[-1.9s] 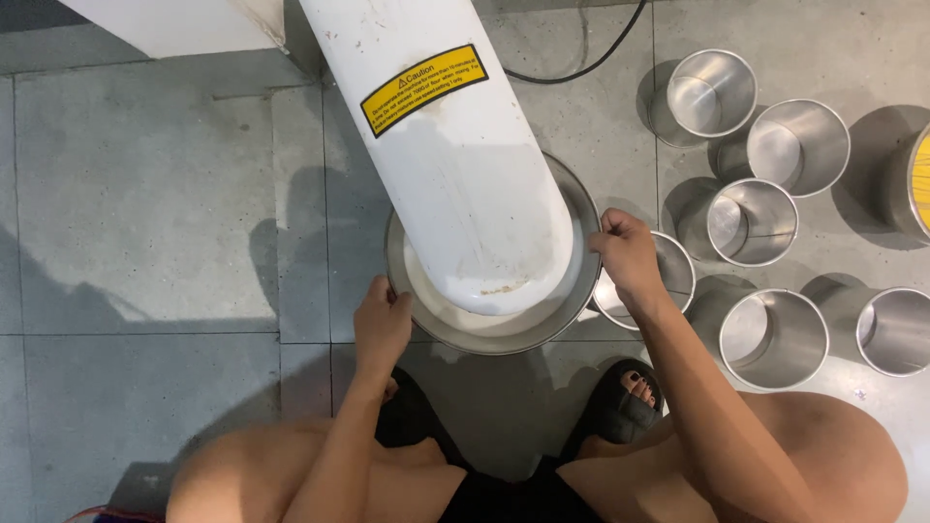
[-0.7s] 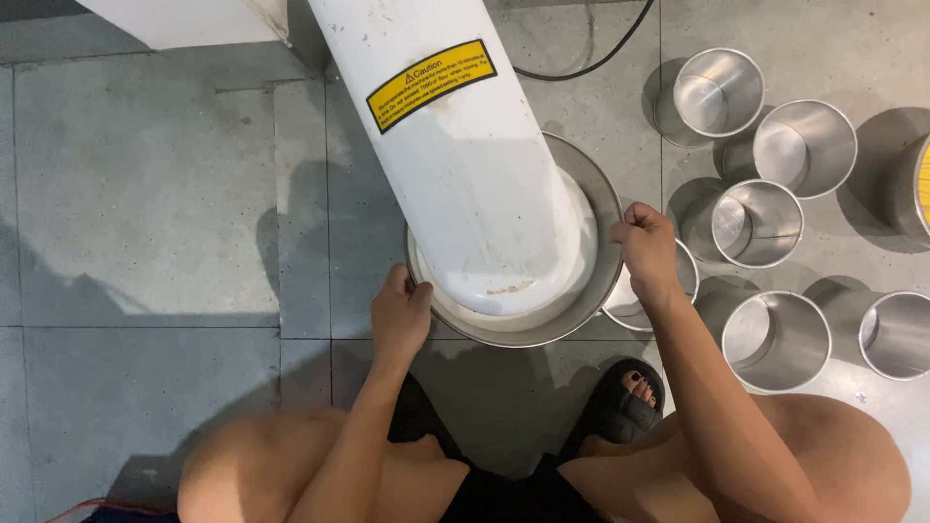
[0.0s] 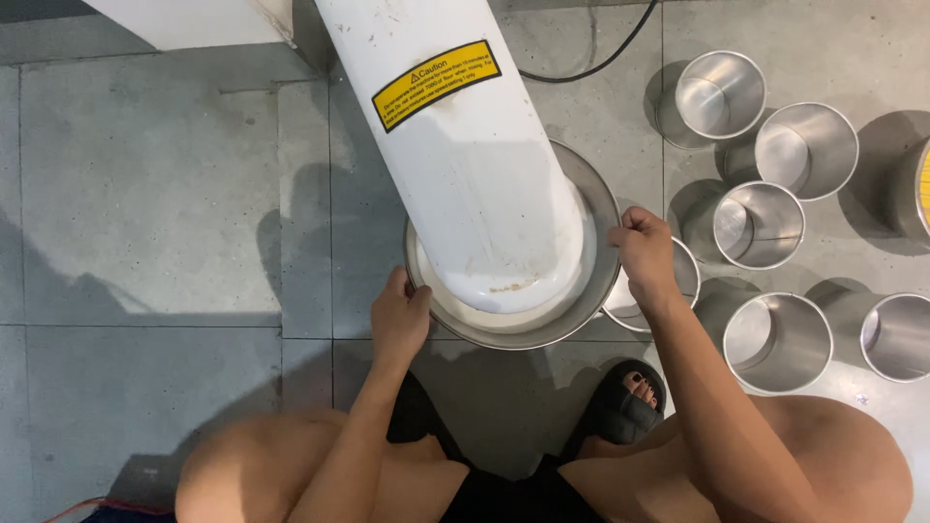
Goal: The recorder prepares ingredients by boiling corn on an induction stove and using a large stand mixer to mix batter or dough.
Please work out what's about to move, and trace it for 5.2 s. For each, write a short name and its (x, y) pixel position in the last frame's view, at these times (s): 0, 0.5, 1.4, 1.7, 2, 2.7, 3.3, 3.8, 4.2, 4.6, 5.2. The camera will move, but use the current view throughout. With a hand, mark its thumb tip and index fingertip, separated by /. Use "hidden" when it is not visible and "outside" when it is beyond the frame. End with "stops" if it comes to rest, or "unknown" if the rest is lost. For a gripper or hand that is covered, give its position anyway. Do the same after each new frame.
large steel mixing bowl: (513, 244) (511, 242) (505, 245) (505, 244) (503, 247) stops
right hand: (613, 237)/(632, 241) (611, 237)/(628, 240) (604, 238)/(622, 242) (604, 239)/(623, 242) (602, 239)/(623, 244) (602, 242)/(621, 245) (602, 241)/(620, 245) (597, 241)/(616, 244) stops

